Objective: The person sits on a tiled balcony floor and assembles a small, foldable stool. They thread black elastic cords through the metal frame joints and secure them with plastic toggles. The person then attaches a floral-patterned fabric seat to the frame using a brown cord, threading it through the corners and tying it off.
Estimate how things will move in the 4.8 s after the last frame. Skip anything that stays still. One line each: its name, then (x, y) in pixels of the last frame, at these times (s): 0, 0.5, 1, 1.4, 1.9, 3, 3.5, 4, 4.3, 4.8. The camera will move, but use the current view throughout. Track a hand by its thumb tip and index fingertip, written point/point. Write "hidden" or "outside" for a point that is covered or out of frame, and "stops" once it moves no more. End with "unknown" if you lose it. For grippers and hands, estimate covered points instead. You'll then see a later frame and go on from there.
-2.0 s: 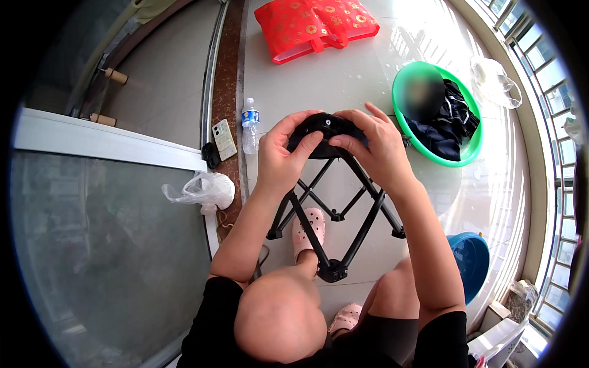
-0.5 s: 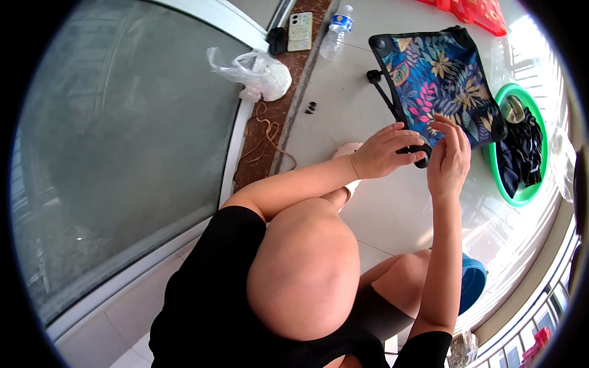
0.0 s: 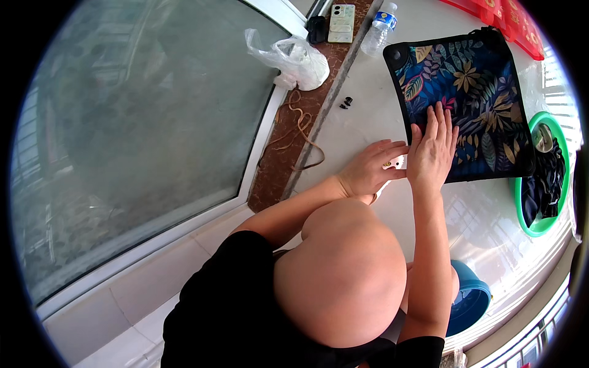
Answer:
folding stool with floral fabric seat: (462, 109) (473, 107) (474, 108) (474, 108) (474, 108) (473, 107) (482, 132) (476, 137) (474, 136) (470, 135)
brown cord: (306, 133) (307, 135) (320, 125) (401, 191) (437, 207) (441, 191) (456, 209) (475, 216) (475, 209) (467, 203)
left hand: (394, 172)/(406, 170) (297, 114)/(293, 118) (349, 138)/(348, 138) (372, 188)/(373, 187) (370, 172)/(365, 173) (440, 161)/(464, 162) (456, 206)/(472, 199) (464, 173)/(472, 164) (462, 170)/(465, 163) (461, 177)/(462, 168)
right hand: (419, 123)/(434, 108) (453, 115)/(463, 105) (444, 141)/(445, 129) (450, 184)/(439, 173) (485, 217)/(477, 210) (457, 166)/(457, 160) (458, 203)/(462, 188) (477, 199)/(491, 196) (462, 186)/(476, 186) (465, 185)/(471, 185)

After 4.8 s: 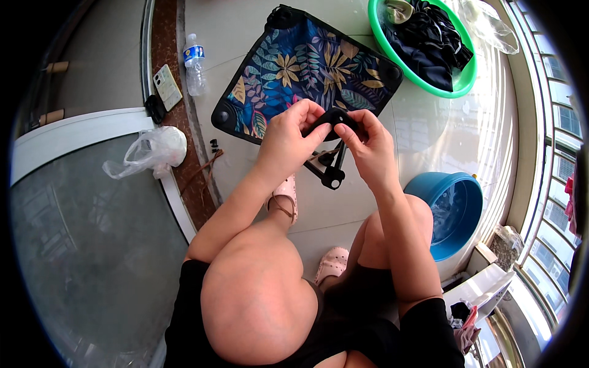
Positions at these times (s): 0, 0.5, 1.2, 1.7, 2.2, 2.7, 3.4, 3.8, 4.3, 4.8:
brown cord: (318, 157) (331, 150) (285, 210) (285, 209) (289, 208) (287, 206) (339, 167) (319, 159) stops
left hand: (326, 126)/(321, 118) (328, 134)/(329, 121) (331, 149)/(339, 144) (326, 149)/(326, 148) (326, 147)/(330, 147) (341, 160)/(344, 146) (339, 149)/(340, 144) (341, 124)/(328, 120) (326, 131)/(330, 125) (327, 123)/(330, 115)
right hand: (337, 127)/(346, 121) (340, 135)/(350, 120) (346, 143)/(350, 122) (355, 150)/(362, 131) (340, 151)/(354, 161) (350, 146)/(355, 153) (354, 137)/(355, 162) (350, 121)/(353, 121) (350, 123)/(353, 123) (361, 129)/(361, 118)

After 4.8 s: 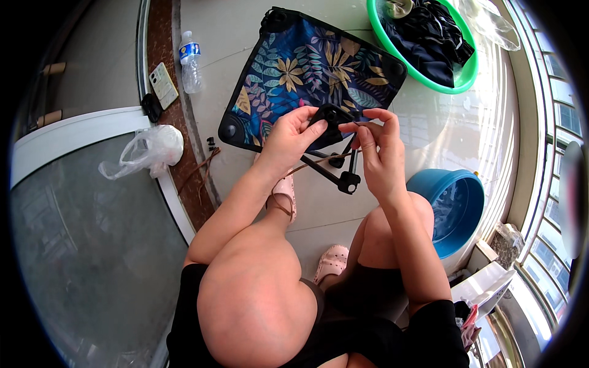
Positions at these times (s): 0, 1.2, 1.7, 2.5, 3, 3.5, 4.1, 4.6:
brown cord: (319, 160) (333, 157) (330, 155) (335, 158) (333, 160) (324, 158) (320, 158) (363, 165)
left hand: (326, 121)/(329, 113) (335, 133)/(326, 129) (330, 125)/(329, 116) (331, 125)/(331, 114) (329, 124)/(329, 114) (327, 121)/(329, 117) (318, 114)/(323, 114) (326, 124)/(326, 116)
right hand: (361, 127)/(362, 116) (346, 126)/(355, 129) (341, 125)/(348, 118) (339, 123)/(343, 117) (336, 125)/(341, 133) (334, 128)/(347, 131) (357, 120)/(360, 106) (402, 142)/(398, 136)

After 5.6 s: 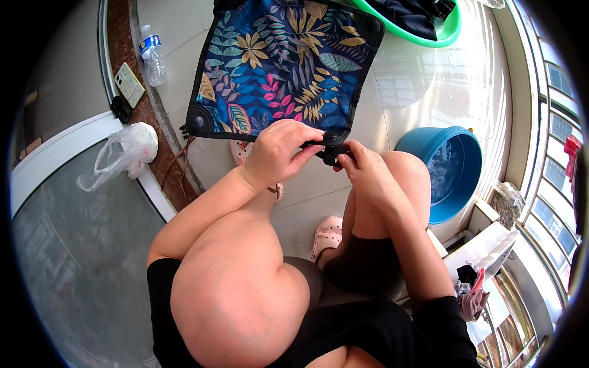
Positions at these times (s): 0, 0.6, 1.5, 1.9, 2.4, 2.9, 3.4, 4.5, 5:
folding stool with floral fabric seat: (283, 70) (270, 54) (265, 57) (265, 57) (265, 57) (263, 57) (264, 60) (259, 55) (258, 54)
brown cord: (275, 190) (327, 147) (331, 129) (278, 138) (300, 110) (320, 148) (319, 150) (303, 109) (308, 112)
left hand: (315, 146)/(320, 136) (298, 140)/(307, 133) (300, 123)/(295, 108) (274, 106)/(273, 93) (238, 127)/(232, 126) (300, 132)/(302, 109) (294, 136)/(299, 117) (286, 103)/(305, 105) (296, 114)/(306, 113)
right hand: (340, 149)/(342, 147) (325, 119)/(314, 135) (336, 112)/(336, 108) (317, 102)/(323, 98) (331, 99)/(334, 98) (317, 106)/(328, 106) (314, 111)/(324, 108) (312, 101)/(329, 99) (321, 111)/(335, 107)

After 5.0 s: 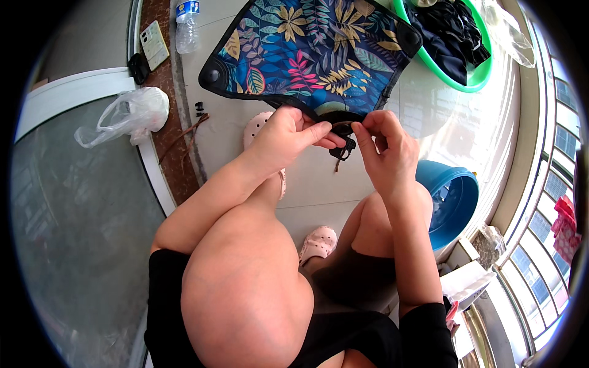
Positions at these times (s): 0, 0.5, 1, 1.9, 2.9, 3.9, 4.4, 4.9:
folding stool with floral fabric seat: (311, 52) (314, 53) (317, 53) (321, 57) (329, 66) (320, 67) stops
brown cord: (342, 123) (345, 139) (341, 131) (352, 141) (360, 156) stops
left hand: (331, 123)/(339, 123) (324, 119)/(335, 120) (343, 137)/(336, 163) (333, 128)/(356, 113) (333, 164)/(355, 144) (334, 160)/(352, 135) stops
right hand: (356, 125)/(370, 126) (356, 125)/(352, 132) (357, 124)/(352, 131) (342, 139)/(344, 142) (360, 170)/(355, 173) (358, 172)/(363, 162) (361, 176)/(368, 165) (363, 172)/(371, 161)

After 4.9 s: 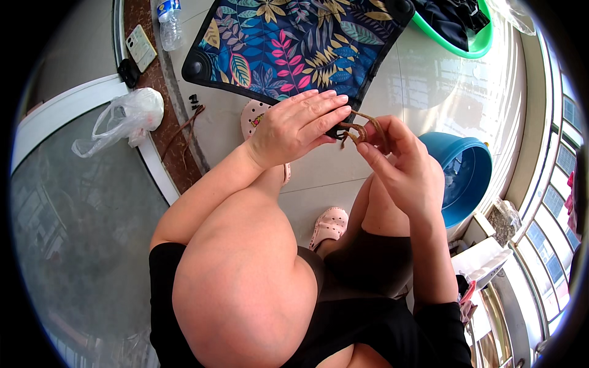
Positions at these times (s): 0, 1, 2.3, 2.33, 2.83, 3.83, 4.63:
brown cord: (362, 131) (360, 137) (419, 128) (416, 125) (402, 115) (381, 101) (353, 125)
left hand: (336, 137)/(349, 108) (332, 137)/(341, 112) (321, 144)/(328, 145) (323, 141)/(333, 142) (331, 126)/(338, 128) (312, 154)/(306, 141) (324, 139)/(348, 110)
right hand: (362, 146)/(370, 133) (366, 172)/(372, 166) (462, 199)/(451, 187) (458, 197)/(448, 183) (443, 183)/(430, 162) (380, 147)/(373, 131) (330, 141)/(327, 139)

